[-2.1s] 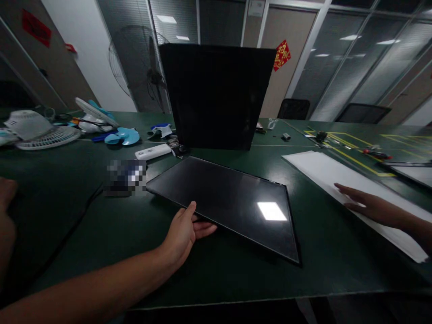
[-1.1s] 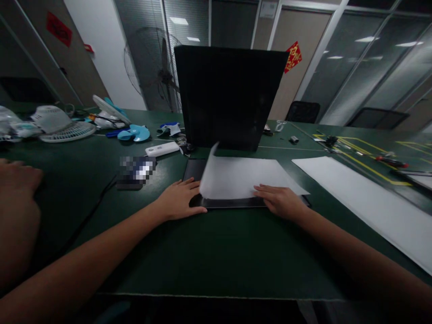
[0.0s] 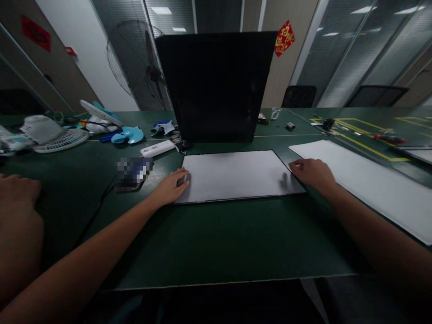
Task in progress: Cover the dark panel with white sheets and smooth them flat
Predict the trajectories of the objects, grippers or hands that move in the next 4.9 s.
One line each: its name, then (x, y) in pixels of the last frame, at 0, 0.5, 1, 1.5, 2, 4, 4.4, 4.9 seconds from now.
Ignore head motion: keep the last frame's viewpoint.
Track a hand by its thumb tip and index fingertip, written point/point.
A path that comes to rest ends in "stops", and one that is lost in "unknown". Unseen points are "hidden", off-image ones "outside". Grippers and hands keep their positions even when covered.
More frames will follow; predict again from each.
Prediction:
matte white sheet: (361, 178) (360, 174) (303, 157) (241, 180) (244, 177) (236, 176) stops
matte white sheet: hidden hidden (368, 182) (368, 182) (368, 182) (356, 175) (313, 145) (252, 177)
right hand: (291, 164)/(294, 166) (317, 168)/(327, 172) (292, 169)/(286, 163) (253, 202)/(244, 190) (259, 194)/(246, 190) (315, 168)/(321, 170) (317, 158)/(318, 155) (257, 194)/(250, 191)

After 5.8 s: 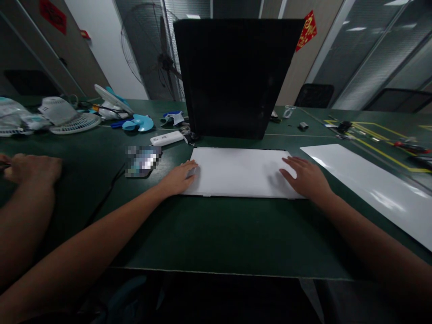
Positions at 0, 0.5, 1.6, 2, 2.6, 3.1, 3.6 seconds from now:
glossy white sheet: (373, 185) (373, 185) (384, 189) (374, 187) (381, 185) (278, 173) (260, 172)
left hand: (194, 176)/(197, 166) (194, 175)/(197, 166) (207, 191)/(207, 170) (209, 192)/(207, 171) (206, 180)/(203, 169) (199, 176)/(195, 165) (201, 176)/(196, 165)
right hand: (282, 171)/(283, 160) (287, 173)/(295, 167) (339, 167)/(349, 170) (314, 160)/(327, 153) (330, 164)/(339, 167) (269, 187)/(262, 174) (303, 167)/(316, 166)

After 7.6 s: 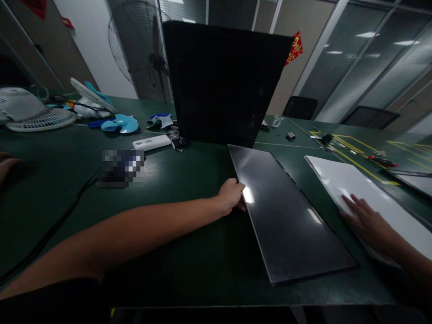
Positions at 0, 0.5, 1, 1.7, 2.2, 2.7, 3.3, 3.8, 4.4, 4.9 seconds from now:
dark glossy panel: (283, 212) (215, 188) (215, 188) hidden hidden hidden hidden hidden hidden hidden
matte white sheet: hidden hidden hidden hidden hidden (371, 207) (371, 207) (371, 207) (365, 197) (363, 196)
matte white sheet: (359, 198) (359, 198) (359, 198) (359, 198) (364, 191) (307, 188) (232, 184) (222, 185) stops
glossy white sheet: (361, 200) (340, 185) (319, 169) (221, 185) (223, 186) (223, 186) (223, 186) hidden hidden hidden
left hand: (245, 188)/(249, 188) (226, 220)/(225, 222) (176, 177)/(172, 168) (176, 180)/(177, 172) (177, 185)/(177, 172) (177, 185)/(177, 172) (175, 172)/(173, 165) (176, 179)/(177, 169) (171, 182)/(178, 172) (179, 180)/(178, 169)

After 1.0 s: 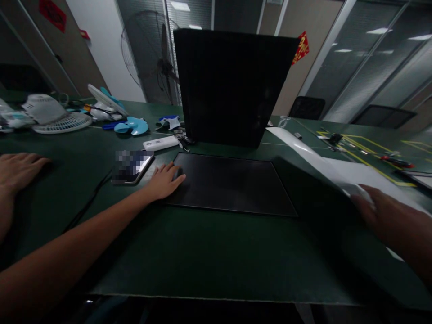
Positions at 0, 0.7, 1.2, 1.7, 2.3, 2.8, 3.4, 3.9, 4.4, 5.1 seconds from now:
matte white sheet: hidden hidden hidden (381, 203) (381, 203) (381, 203) (377, 198) (374, 196) (374, 190) (238, 182)
matte white sheet: (375, 184) (375, 184) (375, 191) (315, 187) (239, 182) (229, 183) (231, 184) (231, 184) (231, 184) hidden
glossy white sheet: (327, 168) (228, 183) (229, 184) (229, 184) (229, 184) hidden hidden hidden hidden hidden
left hand: (185, 175)/(180, 167) (184, 178)/(185, 171) (185, 183)/(185, 170) (185, 183)/(184, 171) (183, 170)/(181, 164) (184, 177)/(185, 167) (179, 179)/(186, 171) (187, 178)/(186, 168) (188, 180)/(188, 170) (178, 171)/(182, 167)
right hand: (355, 203)/(356, 190) (271, 211)/(256, 192) (334, 178)/(352, 176) unknown

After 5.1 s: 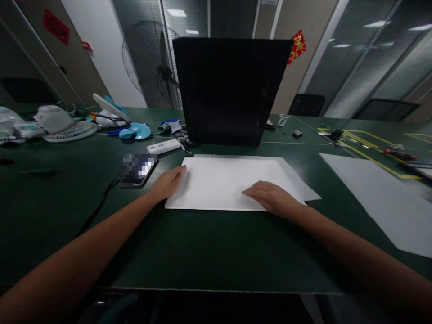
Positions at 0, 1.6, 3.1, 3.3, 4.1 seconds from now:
matte white sheet: (381, 196) (374, 183) (236, 183) stops
left hand: (182, 173)/(186, 169) (188, 178)/(191, 174) (185, 181)/(187, 168) (182, 182)/(187, 169) (190, 182)/(189, 171)
right hand: (254, 200)/(241, 197) (330, 175)/(342, 176) (280, 174)/(281, 164) (291, 172)/(296, 169) unknown

